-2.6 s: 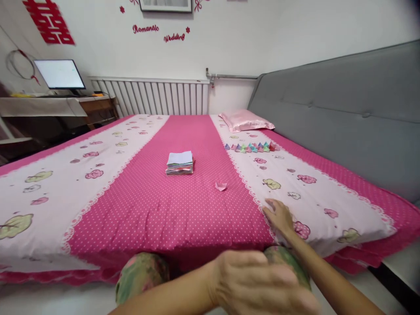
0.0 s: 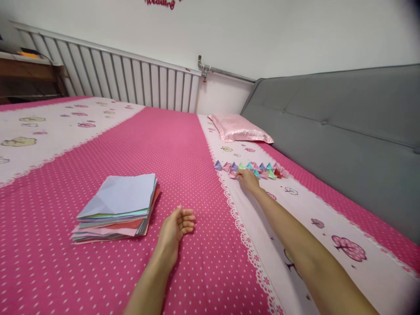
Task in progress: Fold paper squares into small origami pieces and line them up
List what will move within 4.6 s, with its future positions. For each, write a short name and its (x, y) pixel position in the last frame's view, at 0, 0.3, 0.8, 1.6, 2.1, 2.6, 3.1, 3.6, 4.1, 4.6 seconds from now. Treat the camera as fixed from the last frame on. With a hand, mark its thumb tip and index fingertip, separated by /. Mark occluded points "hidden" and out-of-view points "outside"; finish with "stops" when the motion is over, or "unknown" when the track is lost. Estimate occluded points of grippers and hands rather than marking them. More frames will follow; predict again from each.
lavender paper square: (121, 194) (121, 194) (121, 194) (121, 194) (121, 194) (121, 194) (122, 196) (184, 191) (213, 223) (216, 216)
left hand: (183, 208)/(192, 212) (183, 209)/(192, 213) (182, 209)/(192, 213) (180, 208)/(189, 211) (178, 210)/(186, 214) (179, 211)/(184, 210) (179, 217)/(186, 216) (163, 211)/(170, 211) (184, 207)/(189, 208) (217, 233)/(219, 211)
right hand: (240, 176)/(235, 176) (239, 174)/(235, 174) (227, 173)/(226, 173) (196, 203)/(194, 200) (155, 199)/(150, 194) (143, 215)/(139, 205) (145, 210)/(140, 210) (212, 202)/(205, 199) (237, 241)/(233, 243) (211, 223)/(214, 200)

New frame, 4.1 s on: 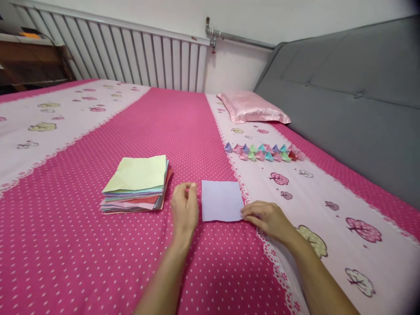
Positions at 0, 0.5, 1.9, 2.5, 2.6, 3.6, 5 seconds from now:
lavender paper square: (222, 200) (225, 194) (226, 201) (229, 229) (230, 234) (229, 208) (222, 207)
left hand: (194, 186)/(198, 186) (226, 209)/(227, 190) (210, 202)/(203, 189) (210, 214)/(216, 206) (212, 214)/(218, 208) (221, 200)/(217, 187) (219, 208)/(208, 191)
right hand: (245, 217)/(240, 218) (220, 201)/(222, 180) (244, 186)/(246, 176) (241, 193)/(232, 188) (239, 203)/(230, 194) (241, 191)/(245, 177) (228, 197)/(232, 182)

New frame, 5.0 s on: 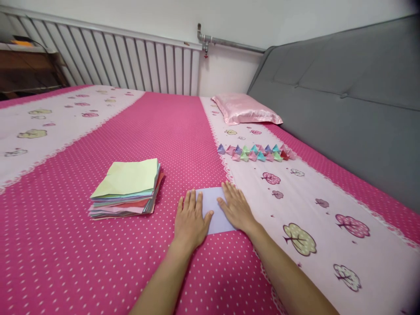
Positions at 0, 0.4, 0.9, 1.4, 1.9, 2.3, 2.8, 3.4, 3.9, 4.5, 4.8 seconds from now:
lavender paper square: (213, 210) (213, 210) (213, 210) (213, 210) (213, 210) (213, 210) (214, 212) (213, 212) (212, 219) (215, 219) (217, 215)
right hand: (219, 199)/(224, 183) (261, 181)/(265, 174) (361, 220)/(374, 207) unknown

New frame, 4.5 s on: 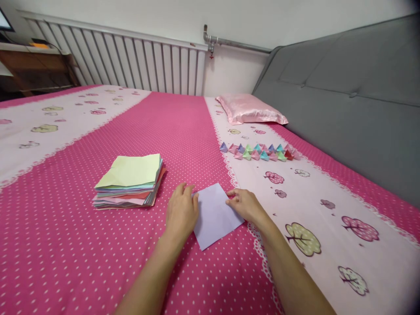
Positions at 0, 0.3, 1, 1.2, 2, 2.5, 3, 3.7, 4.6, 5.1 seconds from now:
lavender paper square: (215, 214) (217, 210) (213, 210) (214, 209) (207, 209) (207, 209) (211, 209) (211, 207) (208, 177) (199, 181)
left hand: (196, 194)/(193, 186) (195, 192)/(193, 185) (197, 193)/(196, 187) (201, 197)/(200, 189) (205, 209)/(206, 193) (198, 204)/(192, 190) (184, 197)/(188, 189) (196, 212)/(200, 201) (193, 187)/(189, 183) (194, 184)/(194, 175)
right hand: (228, 202)/(226, 197) (235, 198)/(233, 194) (229, 210)/(223, 211) (230, 207)/(223, 208) (200, 209)/(203, 189) (210, 203)/(218, 186) (239, 200)/(229, 191) (228, 205)/(224, 200) (224, 187)/(230, 188) (215, 191)/(218, 188)

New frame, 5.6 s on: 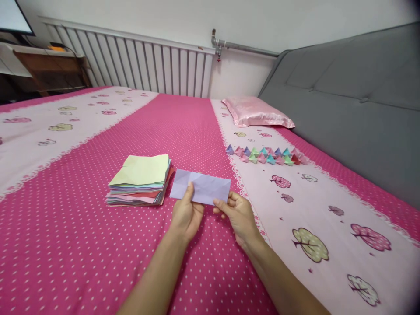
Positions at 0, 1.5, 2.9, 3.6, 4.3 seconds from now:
lavender paper square: (201, 187) (197, 195) (216, 190) (241, 251) outside
left hand: (193, 183)/(197, 175) (193, 186)/(196, 180) (220, 200)/(228, 200) (247, 271)/(250, 273) outside
right hand: (214, 199)/(217, 195) (218, 217)/(219, 178) (220, 200)/(221, 200) (231, 238)/(233, 223) outside/(183, 299)

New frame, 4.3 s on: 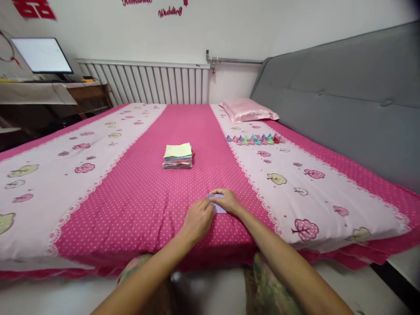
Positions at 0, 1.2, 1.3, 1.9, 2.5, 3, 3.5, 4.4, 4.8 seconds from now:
lavender paper square: (217, 204) (215, 202) (215, 202) (215, 201) (215, 196) (209, 190) (218, 201) (217, 197) (214, 199)
left hand: (213, 211)/(216, 210) (212, 206)/(209, 194) (211, 205)/(209, 194) (204, 204)/(204, 192) (204, 200)/(207, 195) (203, 193)/(203, 194) (210, 199)/(210, 199) stops
right hand: (211, 198)/(209, 196) (219, 204)/(221, 192) (219, 204)/(221, 192) (220, 201)/(221, 189) (220, 194)/(218, 190) (215, 192)/(215, 190) (213, 197)/(213, 195) (216, 197)/(214, 197) (220, 194)/(217, 194)

